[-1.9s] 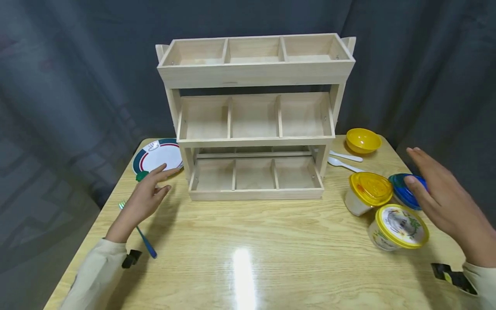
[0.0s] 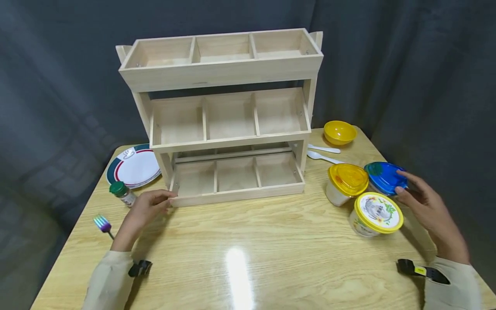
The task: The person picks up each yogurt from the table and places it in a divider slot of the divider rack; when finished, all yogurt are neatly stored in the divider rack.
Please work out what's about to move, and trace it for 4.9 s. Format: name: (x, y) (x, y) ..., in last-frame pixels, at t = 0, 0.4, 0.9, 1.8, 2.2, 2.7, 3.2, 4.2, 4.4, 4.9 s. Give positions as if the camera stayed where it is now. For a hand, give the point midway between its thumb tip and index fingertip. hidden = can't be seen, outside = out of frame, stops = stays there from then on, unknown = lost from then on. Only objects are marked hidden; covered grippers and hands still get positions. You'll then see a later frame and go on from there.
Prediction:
yogurt cup with blue lid: (384, 179) (384, 179) (387, 179) (413, 168) (412, 162) (386, 159) (355, 157) (301, 161) (290, 164) (272, 166)
right hand: (404, 180) (400, 182) (406, 181) (442, 172) (439, 165) (413, 161) (380, 159) (321, 162) (310, 165) (290, 167)

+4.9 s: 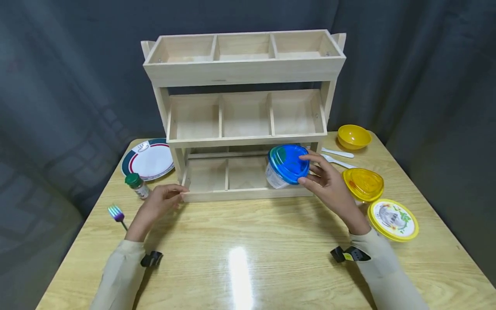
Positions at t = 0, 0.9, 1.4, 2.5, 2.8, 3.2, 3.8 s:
yogurt cup with blue lid: (287, 166) (258, 169) (247, 170) (219, 171) (213, 169) (209, 168) (208, 173)
right hand: (304, 169) (271, 171) (261, 172) (231, 171) (225, 170) (219, 169) (217, 174)

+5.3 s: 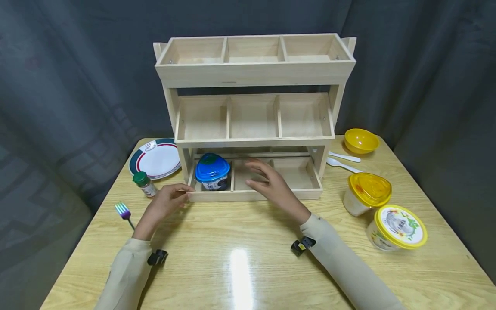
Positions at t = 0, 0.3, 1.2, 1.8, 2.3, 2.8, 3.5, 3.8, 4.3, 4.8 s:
right hand: (249, 173) (259, 172) (298, 175) (317, 178) (335, 182) (353, 186) (382, 193) (394, 195) (415, 201) (431, 215)

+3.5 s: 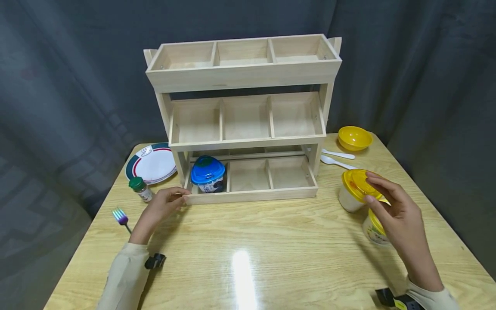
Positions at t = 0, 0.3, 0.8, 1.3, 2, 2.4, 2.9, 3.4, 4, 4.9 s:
yogurt cup with yellow-rimmed white printed lid: (377, 226) (377, 226) (377, 226) (377, 226) (377, 226) (391, 222) (392, 221) (390, 221) (403, 217) (418, 207)
right hand: (373, 189) (385, 190) (406, 195) (422, 208) (421, 218) (413, 223) (410, 227) (407, 228) (420, 227) (442, 216)

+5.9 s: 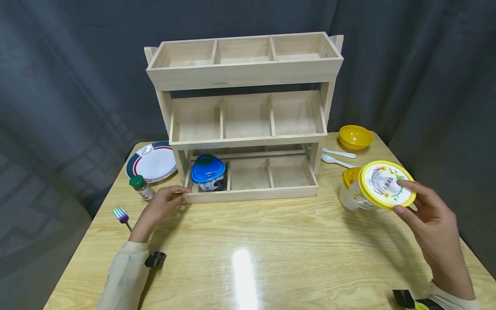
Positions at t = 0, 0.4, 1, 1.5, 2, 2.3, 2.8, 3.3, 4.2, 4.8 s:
yogurt cup with yellow-rimmed white printed lid: (382, 186) (373, 181) (352, 174) (339, 168) (324, 166) (312, 165) (295, 167) (279, 168) (258, 169) (252, 167)
right hand: (403, 194) (391, 189) (366, 182) (354, 175) (336, 172) (324, 171) (307, 172) (292, 173) (268, 173) (263, 168)

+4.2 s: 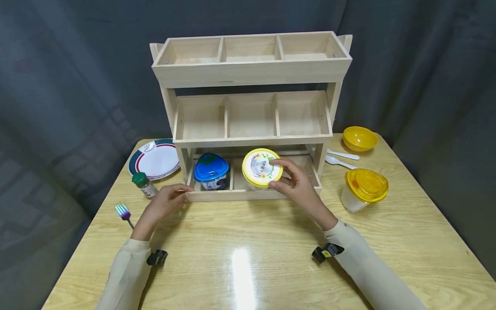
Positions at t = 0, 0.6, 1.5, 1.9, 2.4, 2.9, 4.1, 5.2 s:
right hand: (273, 173) (267, 168) (269, 172) (281, 170) (300, 168) (320, 167) (370, 174) (381, 191)

